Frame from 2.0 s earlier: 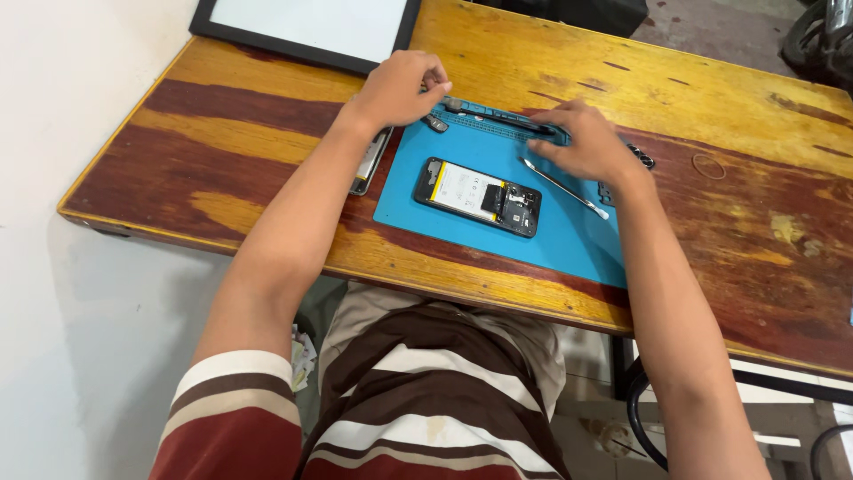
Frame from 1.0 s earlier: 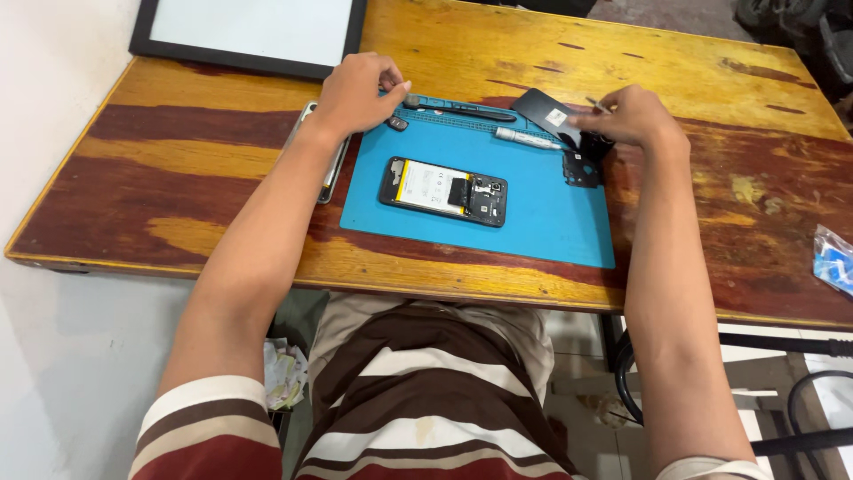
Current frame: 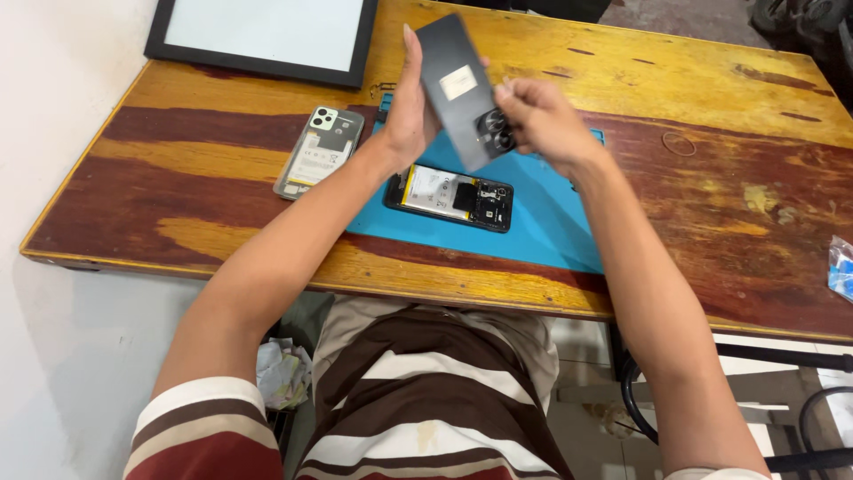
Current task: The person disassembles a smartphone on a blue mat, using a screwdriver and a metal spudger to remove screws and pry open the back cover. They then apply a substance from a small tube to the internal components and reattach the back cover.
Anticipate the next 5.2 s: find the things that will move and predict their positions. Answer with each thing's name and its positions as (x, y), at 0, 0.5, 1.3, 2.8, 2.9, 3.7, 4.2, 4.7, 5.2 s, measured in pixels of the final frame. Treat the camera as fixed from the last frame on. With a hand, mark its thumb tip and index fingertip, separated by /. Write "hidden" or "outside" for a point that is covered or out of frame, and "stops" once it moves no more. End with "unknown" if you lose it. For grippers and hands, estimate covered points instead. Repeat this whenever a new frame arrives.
dark gray phone back cover: (465, 92) (435, 108) (444, 121) (452, 118) (451, 117) (450, 112) (446, 114) stops
metal spudger: (577, 84) (520, 86) (482, 100) (490, 111) (480, 134) (470, 142) (480, 121) (532, 79) (528, 79)
left hand: (406, 38)/(470, 44) (388, 32)/(467, 59) (388, 43)/(484, 82) (387, 36)/(489, 73) (384, 33)/(488, 70) (378, 31)/(482, 63) (376, 34)/(479, 65) (390, 40)/(484, 69) (396, 38)/(486, 73)
right hand: (497, 89)/(495, 110) (521, 60)/(503, 82) (493, 91)/(479, 88) (497, 102)/(488, 105) (486, 127)/(475, 130) (483, 131)/(470, 134) (491, 111)/(481, 118) (548, 64)/(537, 71) (546, 65)/(534, 73)

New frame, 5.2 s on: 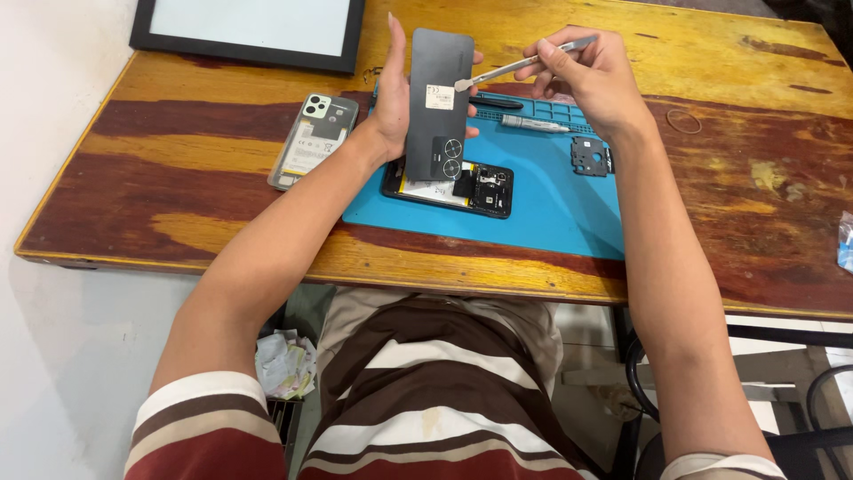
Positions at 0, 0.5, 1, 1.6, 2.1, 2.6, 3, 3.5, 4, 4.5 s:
dark gray phone back cover: (439, 105) (439, 119) (443, 122) (443, 125) (444, 126) (443, 125) (442, 124) (396, 136) (403, 170) (401, 175)
metal spudger: (525, 63) (513, 72) (504, 79) (509, 80) (521, 55) (505, 67) (557, 31) (544, 68) (494, 92) (493, 98)
left hand: (387, 23)/(482, 57) (398, 23)/(488, 87) (410, 36)/(487, 91) (413, 41)/(487, 99) (410, 36)/(492, 92) (410, 36)/(490, 84) (416, 38)/(497, 68) (440, 129)/(443, 115) (443, 168)/(447, 156) (441, 172)/(446, 159)
right hand: (544, 47)/(531, 56) (527, 59)/(517, 66) (519, 68)/(510, 74) (518, 69)/(508, 75) (538, 43)/(523, 50) (522, 52)/(509, 60) (594, 3)/(583, 17) (578, 15)/(574, 30) (496, 70)/(497, 71) (495, 77)/(497, 75)

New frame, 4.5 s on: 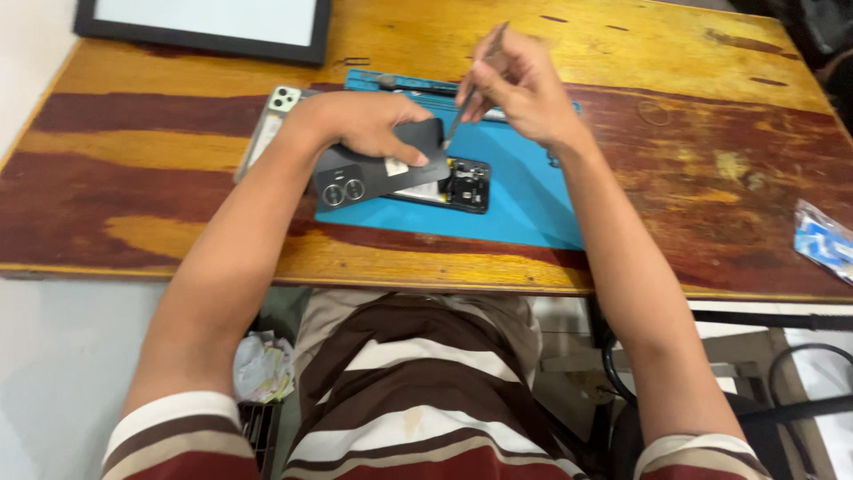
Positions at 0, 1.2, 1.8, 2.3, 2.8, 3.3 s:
dark gray phone back cover: (381, 167) (384, 166) (391, 166) (395, 167) (397, 166) (412, 27)
metal spudger: (475, 88) (471, 85) (472, 102) (490, 80) (471, 106) (535, 43)
left hand: (423, 164)/(427, 151) (427, 166)/(426, 155) (429, 168)/(440, 155) (434, 172)/(445, 161) (435, 171)/(441, 159) (421, 31)/(406, 26)
right hand: (477, 66)/(479, 64) (467, 65)/(472, 66) (469, 83)/(473, 87) (488, 53)/(491, 59) (463, 93)/(471, 98) outside/(541, 13)

